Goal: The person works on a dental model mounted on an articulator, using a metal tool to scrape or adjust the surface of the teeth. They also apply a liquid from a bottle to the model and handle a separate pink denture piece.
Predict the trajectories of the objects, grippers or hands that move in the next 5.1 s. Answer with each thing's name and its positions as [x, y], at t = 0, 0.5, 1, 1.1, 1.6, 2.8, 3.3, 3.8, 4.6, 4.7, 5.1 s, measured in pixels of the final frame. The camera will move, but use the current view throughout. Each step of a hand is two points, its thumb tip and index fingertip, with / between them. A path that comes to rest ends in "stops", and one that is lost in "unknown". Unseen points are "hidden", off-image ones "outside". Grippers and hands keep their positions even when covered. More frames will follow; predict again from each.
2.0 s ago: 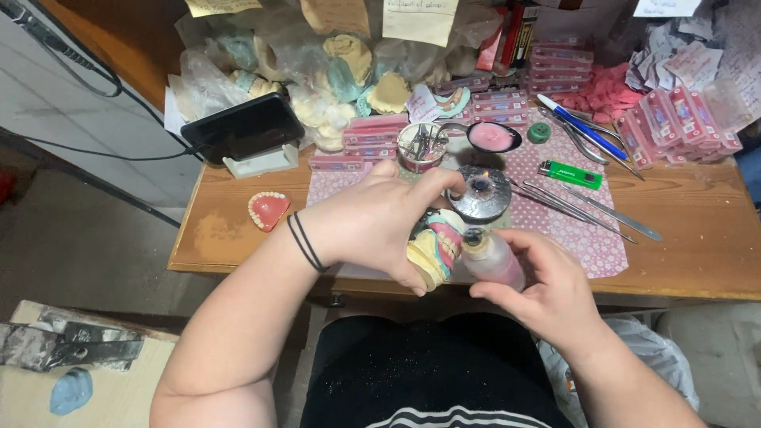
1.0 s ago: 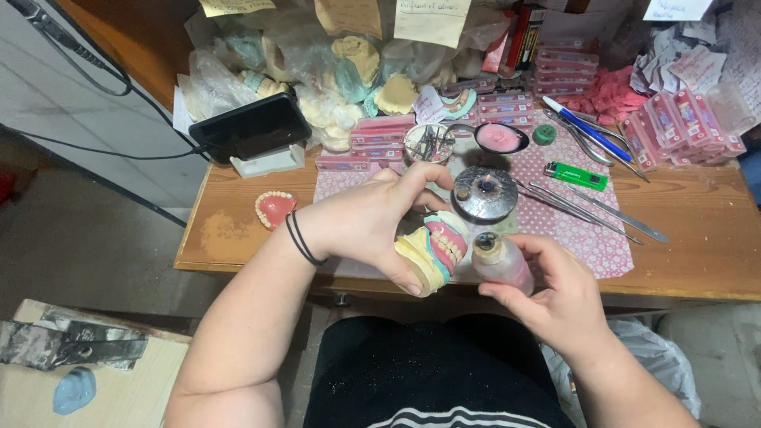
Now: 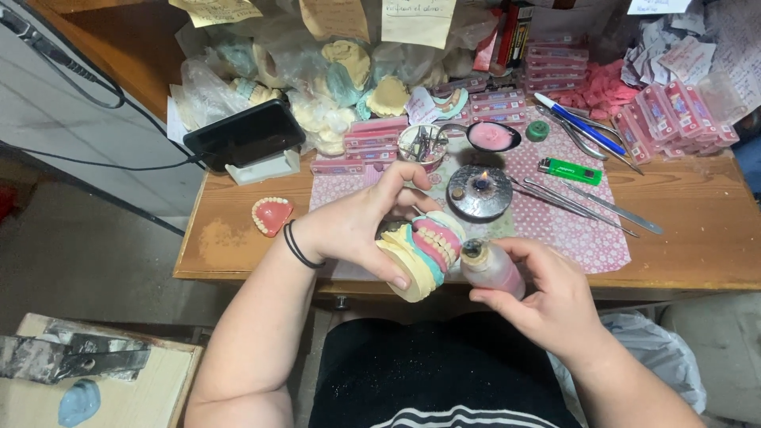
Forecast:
articulator with plaster models and pink wax dentures: [421, 253] [418, 255] [417, 254] [416, 254] [413, 255] [419, 236] [450, 238] [445, 252] [402, 176] [400, 164] [393, 145]
translucent squeeze-bottle alcohol torch: [490, 270] [493, 266] [493, 268] [492, 270] [524, 257] [703, 190] [703, 190] [703, 190] [703, 190] [703, 190] [703, 203]
left hand: [403, 287]/[424, 194] [398, 279]/[417, 194] [391, 273]/[410, 196] [390, 272]/[409, 196] [380, 269]/[399, 200] [423, 286]/[373, 224] [475, 277]/[419, 243] [410, 229]/[437, 199] [406, 190]/[397, 142] [404, 180]/[398, 140] [405, 169]/[394, 106]
right hand: [473, 297]/[491, 248] [477, 292]/[496, 245] [477, 296]/[498, 246] [474, 298]/[496, 247] [508, 286]/[532, 236] [718, 197]/[674, 197] [454, 279]/[461, 207] [457, 288]/[446, 223] [559, 223]/[580, 197] [728, 211]/[722, 234] [658, 205]/[720, 192]

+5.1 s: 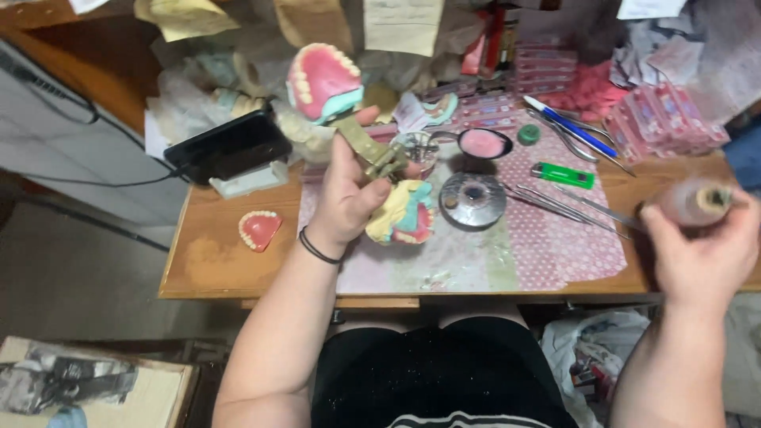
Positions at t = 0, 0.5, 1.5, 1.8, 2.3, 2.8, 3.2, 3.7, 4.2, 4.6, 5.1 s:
articulator with plaster models and pink wax dentures: [378, 158] [375, 158] [357, 174] [341, 187] [350, 216] [353, 222] [353, 221] [330, 231] [318, 244] [342, 249] [407, 254]
translucent squeeze-bottle alcohol torch: [692, 203] [468, 253] [468, 266] [468, 261] [481, 249] [472, 249] [671, 199] [702, 194] stops
left hand: [391, 183]/[378, 116] [384, 180]/[371, 115] [365, 199]/[361, 122] [369, 212]/[337, 133] [393, 226]/[335, 153] [399, 233]/[342, 166] [390, 239]/[361, 171] [379, 247]/[344, 199] [366, 252]/[320, 211] [389, 263]/[342, 215] [450, 246]/[405, 220]
right hand: [648, 206]/[709, 193] [445, 279]/[471, 230] [449, 280]/[471, 240] [447, 276]/[473, 234] [459, 265]/[491, 225] [451, 267]/[478, 227] [633, 211]/[689, 190] [702, 208]/outside [359, 325]/[364, 252] [681, 298]/[745, 305] [475, 286]/[465, 240]

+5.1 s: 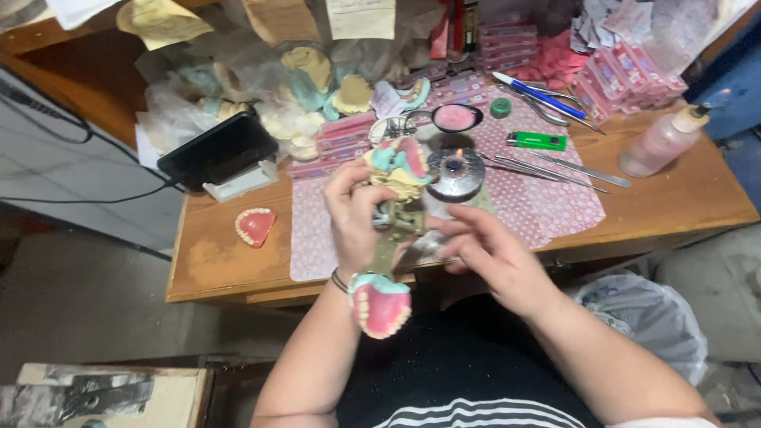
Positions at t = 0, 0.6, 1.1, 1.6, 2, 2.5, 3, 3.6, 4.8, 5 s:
articulator with plaster models and pink wax dentures: [395, 226] [405, 240] [377, 230] [360, 219] [336, 173] [340, 145] [328, 151] [322, 152] [328, 157] [323, 158]
translucent squeeze-bottle alcohol torch: [662, 144] [662, 144] [662, 144] [662, 144] [667, 140] [515, 201] [416, 236] [421, 242] [419, 226] [418, 233]
left hand: [433, 213]/[389, 194] [400, 226]/[397, 201] [379, 248]/[377, 197] [327, 192]/[355, 182] [297, 145]/[354, 140] [291, 124]/[317, 109] [282, 129]/[299, 116] [273, 129]/[299, 129] [290, 125]/[355, 111] [284, 123]/[351, 108]
right hand: [461, 249]/[449, 210] [412, 236]/[403, 202] [385, 233]/[382, 201] [382, 232]/[402, 196] [640, 153]/[709, 114] [490, 224]/[526, 190] [401, 259]/[418, 219] [409, 263]/[421, 223] [404, 249]/[419, 211] [404, 258]/[418, 217]

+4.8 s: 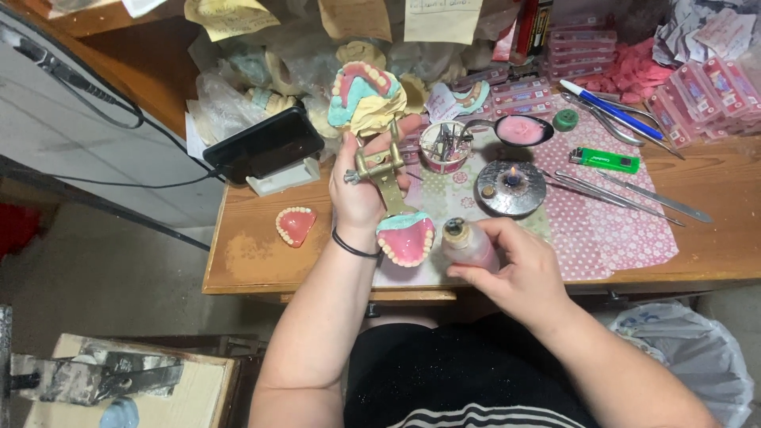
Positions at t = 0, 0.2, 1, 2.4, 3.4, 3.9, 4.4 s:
articulator with plaster models and pink wax dentures: [378, 165] [373, 166] [368, 164] [363, 206] [354, 209] [349, 212] [345, 220]
translucent squeeze-bottle alcohol torch: [470, 247] [468, 254] [480, 253] [487, 243] [464, 239] [477, 233] [476, 237]
left hand: [343, 129]/[412, 118] [337, 127]/[407, 114] [333, 139]/[390, 126] [394, 218]/[366, 191] [388, 215]/[358, 193] [383, 217]/[357, 201] [378, 220]/[355, 204]
right hand: [451, 270]/[471, 231] [449, 279]/[469, 238] [464, 277]/[483, 234] [509, 249]/[476, 224] [440, 259]/[477, 223] [453, 250]/[495, 216] [454, 255]/[492, 221]

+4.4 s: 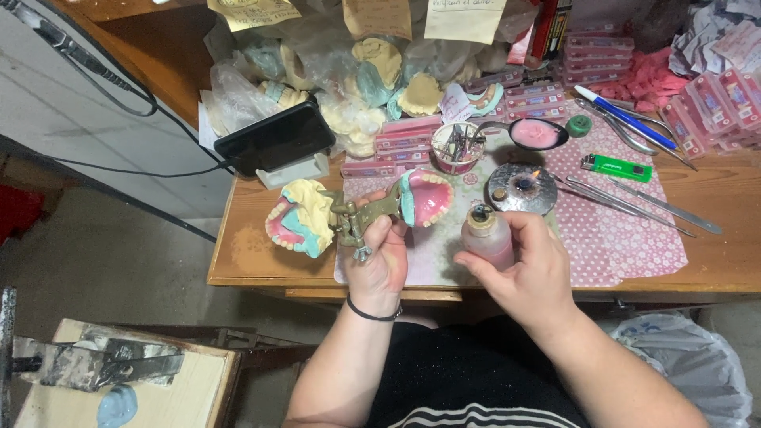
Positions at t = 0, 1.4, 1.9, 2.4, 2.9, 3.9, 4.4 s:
articulator with plaster models and pink wax dentures: [354, 216] [348, 216] [348, 217] [348, 214] [348, 213] [340, 210] [345, 201]
translucent squeeze-bottle alcohol torch: [486, 239] [474, 243] [464, 255] [466, 256] [473, 263] [487, 247] [482, 249]
left hand: [388, 218]/[365, 201] [382, 216]/[359, 202] [382, 216]/[361, 201] [382, 214]/[360, 196] [383, 217]/[361, 199] [376, 215]/[347, 190] [374, 214]/[349, 189]
right hand: [463, 256]/[503, 223] [452, 260]/[488, 230] [441, 269]/[474, 238] [445, 263]/[476, 237] [446, 274]/[481, 243] [461, 262]/[496, 228] [458, 269]/[489, 231]

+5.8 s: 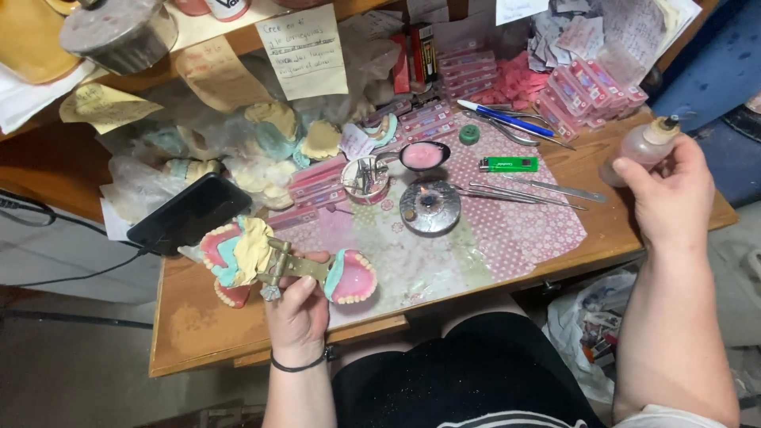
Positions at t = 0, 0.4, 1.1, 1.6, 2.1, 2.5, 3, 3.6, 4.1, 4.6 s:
articulator with plaster models and pink wax dentures: [283, 265] [248, 271] [241, 273] [240, 274] [243, 271] [239, 274] [241, 273] [244, 272] [248, 271] [262, 267]
left hand: [312, 279]/[296, 253] [283, 276]/[260, 254] [278, 277]/[257, 261] [275, 280]/[252, 260] [281, 276]/[258, 260] [277, 278]/[253, 261] [280, 281]/[250, 262] [280, 279]/[255, 263] [286, 278]/[262, 256] [299, 275]/[267, 249]
right hand: [617, 160]/[647, 137] [639, 188]/[664, 180] [385, 333]/[387, 260] [605, 246]/[630, 192] [659, 206]/[692, 162] [594, 210]/[618, 147] [673, 210]/[745, 223] [609, 222]/[646, 179] [699, 260]/[705, 246] [649, 283]/[671, 296]

